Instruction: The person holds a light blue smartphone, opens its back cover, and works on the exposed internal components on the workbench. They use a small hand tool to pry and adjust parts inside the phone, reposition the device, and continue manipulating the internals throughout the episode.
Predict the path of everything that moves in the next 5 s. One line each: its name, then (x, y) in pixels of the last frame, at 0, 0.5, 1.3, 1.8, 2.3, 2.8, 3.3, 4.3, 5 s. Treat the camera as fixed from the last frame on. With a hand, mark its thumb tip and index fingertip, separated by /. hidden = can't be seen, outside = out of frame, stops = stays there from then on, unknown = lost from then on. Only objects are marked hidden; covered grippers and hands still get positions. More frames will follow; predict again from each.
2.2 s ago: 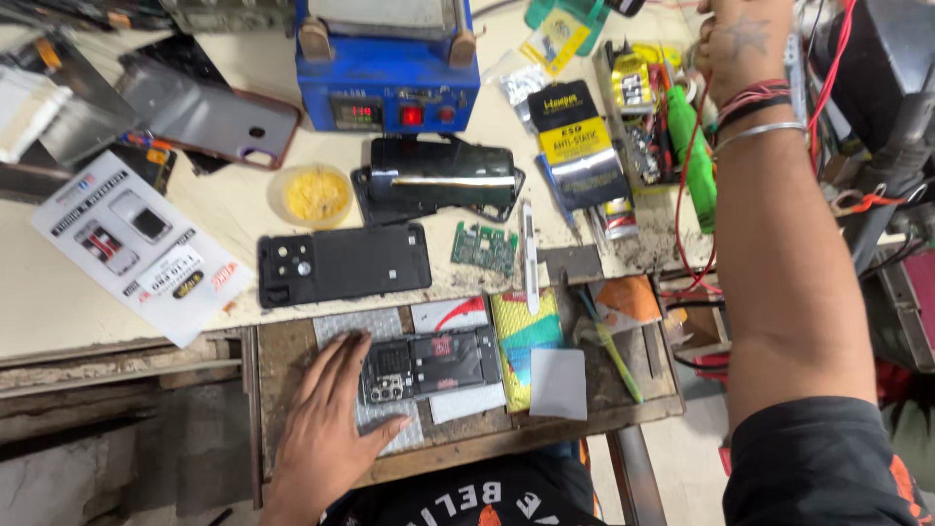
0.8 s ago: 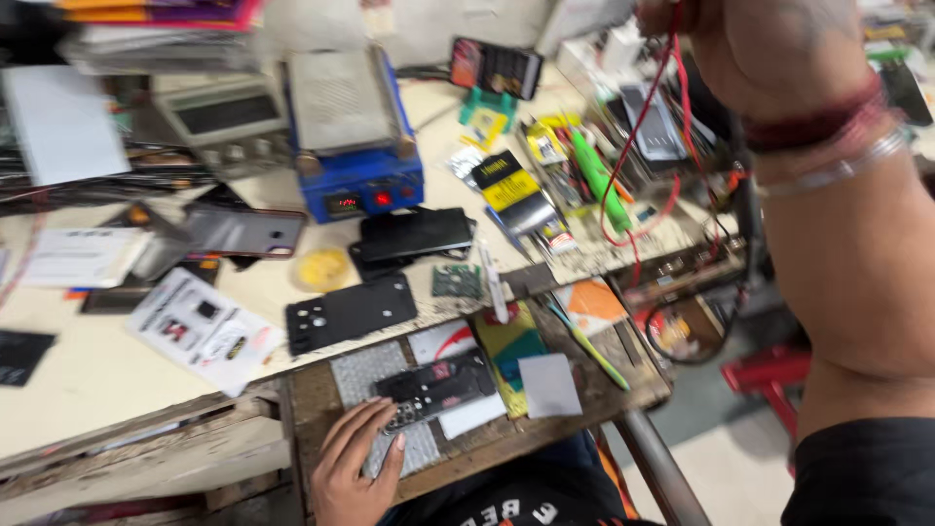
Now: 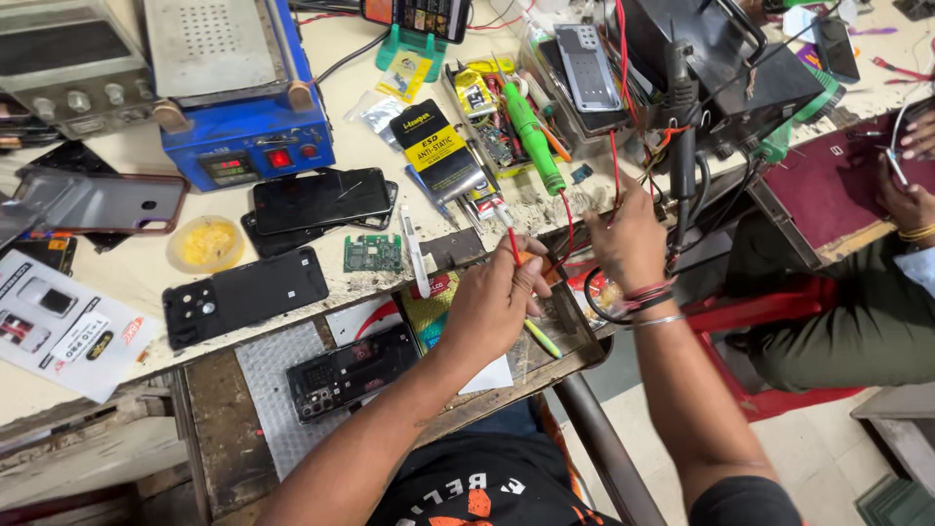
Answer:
red cable: (584, 241) (567, 260) (741, 136) (847, 49) (813, 3) outside (699, 49) stops
left hand: (538, 262)/(541, 254) (543, 255)/(555, 267) (550, 277)/(540, 251) (558, 272)/(552, 247) (516, 286)/(513, 259) (501, 305)/(499, 279) (467, 370)/(464, 342) (325, 452)/(298, 412) (338, 442)/(286, 371)
right hand: (591, 207)/(623, 175) (572, 256)/(578, 243) (796, 158)/(797, 154) outside/(895, 28) outside outside (592, 105)/(578, 84) (570, 191)/(552, 158) (373, 366)/(365, 345)

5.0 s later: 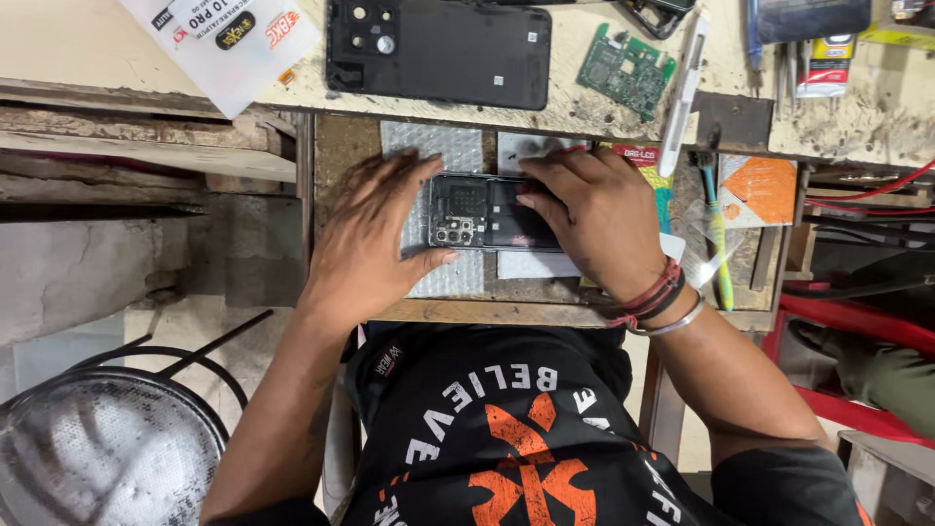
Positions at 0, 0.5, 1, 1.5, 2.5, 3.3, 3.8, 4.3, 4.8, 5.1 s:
opened smartphone with exposed internals: (505, 213) (505, 215) (503, 198) (504, 182) (496, 183) (495, 187) (498, 185) (498, 179) (500, 180) (500, 190)
wooden drawer: (544, 219) (544, 219) (544, 219) (544, 219) (544, 219) (544, 219) (544, 219) (544, 219) (581, 191) (576, 191)
left hand: (454, 260)/(431, 157) (456, 256)/(437, 158) (450, 235)/(437, 146) (449, 216)/(434, 128) (440, 219)/(424, 134) (438, 220)/(429, 128) (441, 222)/(430, 132) (442, 216)/(425, 123) (448, 220)/(432, 127) (450, 229)/(431, 136)
right hand: (528, 202)/(531, 172) (560, 184)/(568, 179) (572, 168)/(574, 169) (563, 123)/(550, 129) (530, 241)/(531, 216) (564, 264)/(559, 260) (675, 219)/(639, 249) (763, 144)/(732, 162) (616, 157)/(612, 137) (602, 166)/(602, 144)

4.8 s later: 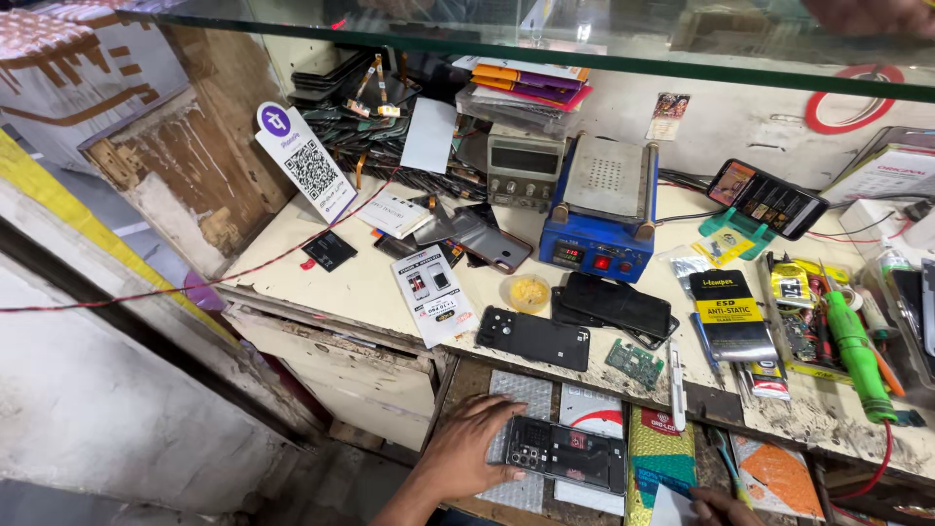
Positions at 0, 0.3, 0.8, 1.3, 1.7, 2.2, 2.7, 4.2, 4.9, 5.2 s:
opened smartphone with exposed internals: (565, 453) (565, 461) (565, 472) (568, 476) (569, 480) (565, 494) (562, 494) (574, 496) (576, 492) (578, 488)
small blue-handled pry tool: (704, 345) (704, 345) (704, 345) (704, 345) (704, 345) (704, 345) (704, 345) (754, 360) (677, 308) (648, 289)
wooden drawer: (621, 456) (622, 464) (622, 473) (606, 488) stops
left hand: (520, 481)/(520, 405) (521, 489)/(518, 411) (519, 500)/(517, 420) (521, 497)/(525, 423) (517, 506)/(526, 418) (516, 525)/(521, 440) outside/(522, 443) outside/(532, 436) outside/(538, 432) (537, 520)/(539, 431)
right hand: (668, 463)/(663, 446) (660, 474)/(658, 455) (657, 488)/(674, 451) outside/(604, 455) outside/(610, 461) outside/(606, 454) outside/(591, 437) (761, 355)/(772, 355) (609, 273)/(630, 257) (630, 300)/(646, 289)

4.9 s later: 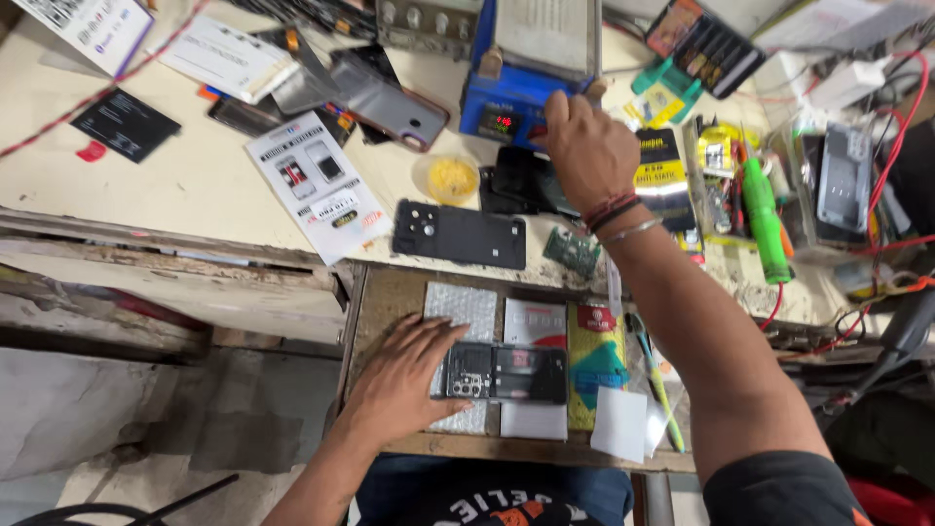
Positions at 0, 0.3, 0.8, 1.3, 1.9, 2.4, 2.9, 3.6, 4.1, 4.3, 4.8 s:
small blue-handled pry tool: (620, 182) (592, 160) (726, 163) outside (869, 277) (756, 257) (606, 334) (590, 399) (539, 392) (529, 401) (518, 402)
left hand: (467, 410)/(463, 321) (468, 403)/(464, 319) (463, 391)/(457, 313) (458, 392)/(458, 314) (457, 407)/(459, 318) (462, 393)/(456, 311) (464, 388)/(457, 314) (466, 416)/(457, 332) (470, 420)/(466, 339) stops
right hand: (535, 137)/(562, 117) (563, 172)/(580, 157) (601, 350)/(579, 332) outside/(917, 140) (878, 277)/(850, 245) (759, 257)/(747, 248) (611, 345)/(599, 327) (595, 412)/(592, 391) (564, 407)/(546, 386) (551, 413)/(537, 396) (554, 422)/(528, 401)

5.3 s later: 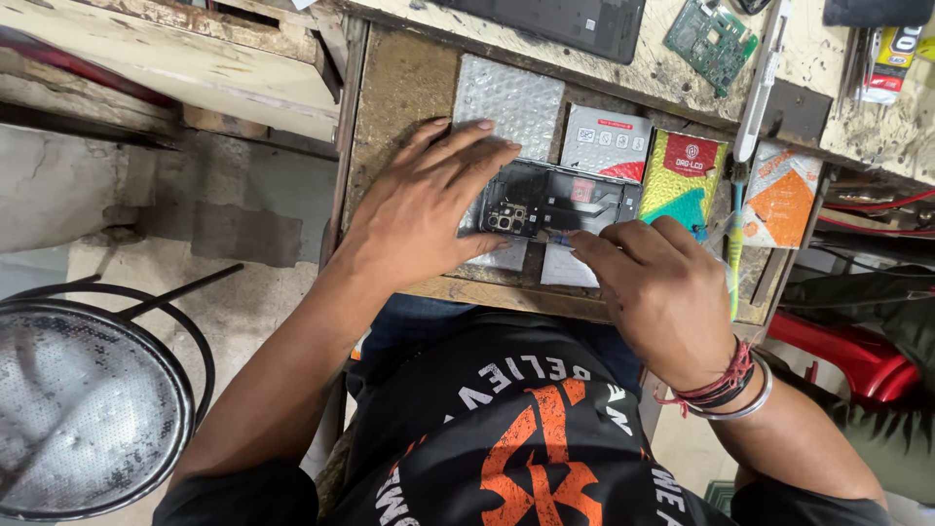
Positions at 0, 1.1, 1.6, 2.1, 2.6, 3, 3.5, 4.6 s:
small blue-handled pry tool: (565, 238) (558, 235) (559, 236) (556, 234) (556, 234) (575, 233) (579, 214) hidden
left hand: (503, 248)/(511, 148) (508, 246)/(515, 144) (509, 246)/(514, 142) (510, 245)/(516, 140) (510, 248)/(517, 146) (510, 249)/(524, 187) (495, 203)/(509, 199) (488, 204)/(505, 189)
right hand: (605, 266)/(575, 238) (598, 270)/(575, 234) (602, 265)/(572, 230) (600, 265)/(561, 230) (610, 268)/(573, 235) (600, 241)/(586, 221) (603, 221)/(602, 202) (589, 245)/(576, 227)

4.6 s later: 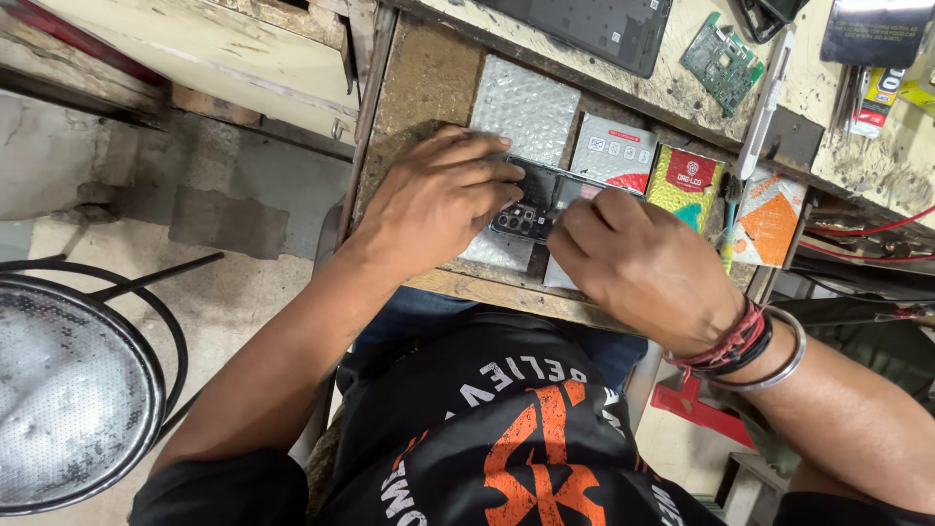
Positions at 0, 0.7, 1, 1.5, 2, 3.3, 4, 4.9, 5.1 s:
opened smartphone with exposed internals: (562, 206) (563, 207) (564, 207) (565, 205) (566, 207) (557, 208) (560, 208) (552, 202) (544, 195)
small blue-handled pry tool: hidden (560, 224) (567, 219) (567, 217) (563, 214) (591, 184) hidden hidden hidden
left hand: (495, 205)/(513, 191) (497, 203)/(513, 192) (496, 200)/(512, 191) (495, 204)/(512, 193) (503, 199)/(519, 188) (508, 201)/(509, 191) (500, 198)/(503, 188) (494, 188)/(492, 180) (487, 182)/(488, 171)
right hand: (594, 250)/(583, 232) (605, 235)/(602, 227) (613, 238)/(598, 220) (602, 242)/(588, 221) (610, 244)/(587, 223) (604, 194)/(608, 181) (594, 208)/(589, 197) (589, 195)/(586, 177) (575, 185)/(575, 173)

